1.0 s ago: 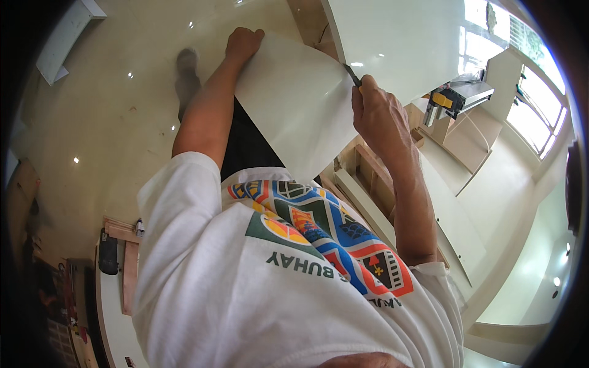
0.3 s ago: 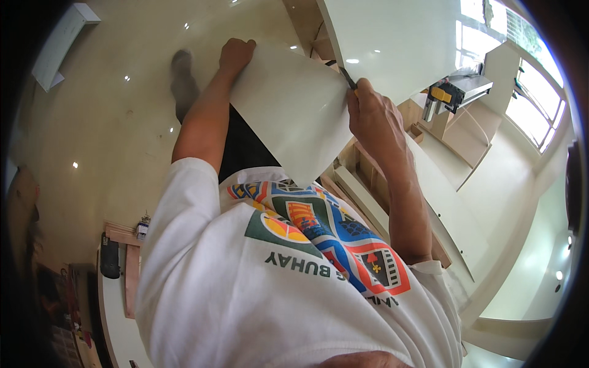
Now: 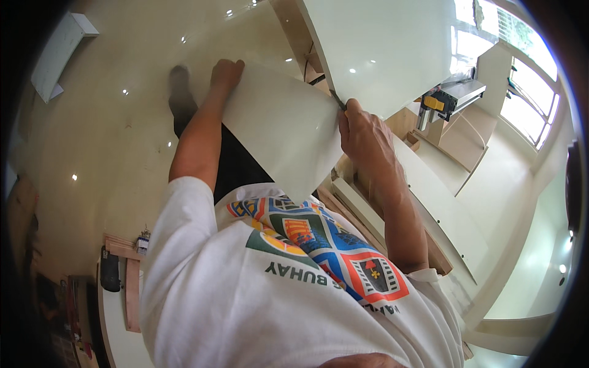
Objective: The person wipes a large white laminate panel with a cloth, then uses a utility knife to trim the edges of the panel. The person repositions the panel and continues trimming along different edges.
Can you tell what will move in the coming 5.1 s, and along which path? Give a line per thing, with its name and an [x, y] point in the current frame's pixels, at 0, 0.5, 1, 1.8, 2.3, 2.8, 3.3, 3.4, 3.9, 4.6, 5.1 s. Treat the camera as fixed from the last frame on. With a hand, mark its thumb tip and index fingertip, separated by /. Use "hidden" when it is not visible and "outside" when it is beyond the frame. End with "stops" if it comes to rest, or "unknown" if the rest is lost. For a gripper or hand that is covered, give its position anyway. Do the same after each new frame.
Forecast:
utility knife: [342, 106] [349, 110] [351, 114] [350, 127] [355, 129] [358, 137] [360, 146] [358, 146] stops
white laminate offcut sheet: [283, 126] [289, 129] [293, 130] [291, 139] [293, 134] [292, 142] [290, 142] [289, 143] [286, 145] stops
left hand: [243, 62]/[234, 68] [241, 67]/[233, 78] [240, 71]/[234, 82] [235, 78]/[230, 84] [235, 75]/[228, 85] [233, 84]/[230, 89] [229, 86]/[229, 85] [228, 87]/[227, 86] [229, 89]/[224, 93] [228, 86]/[220, 94] [227, 94]/[219, 102]
right hand: [348, 118]/[354, 122] [349, 121]/[357, 126] [348, 127]/[358, 130] [352, 135]/[361, 140] [355, 140]/[364, 145] [356, 147]/[365, 151] [358, 153]/[367, 156] stops

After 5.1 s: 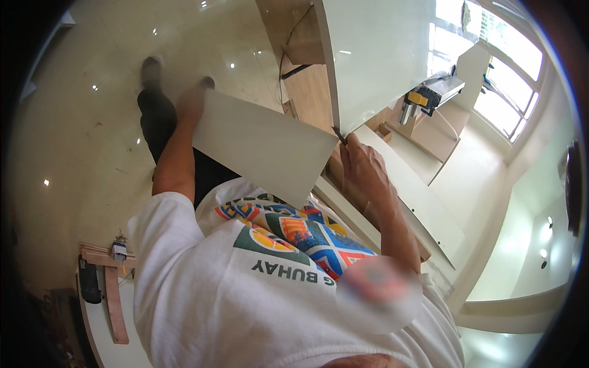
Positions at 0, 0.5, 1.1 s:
utility knife: [343, 140] [346, 146] [442, 70]
white laminate offcut sheet: [265, 145] [265, 149] [183, 65]
left hand: [204, 88]/[195, 96] [207, 91]/[198, 100] [109, 91]/[118, 101]
right hand: [342, 148]/[350, 151] [344, 154]/[351, 156] [431, 87]/[429, 81]

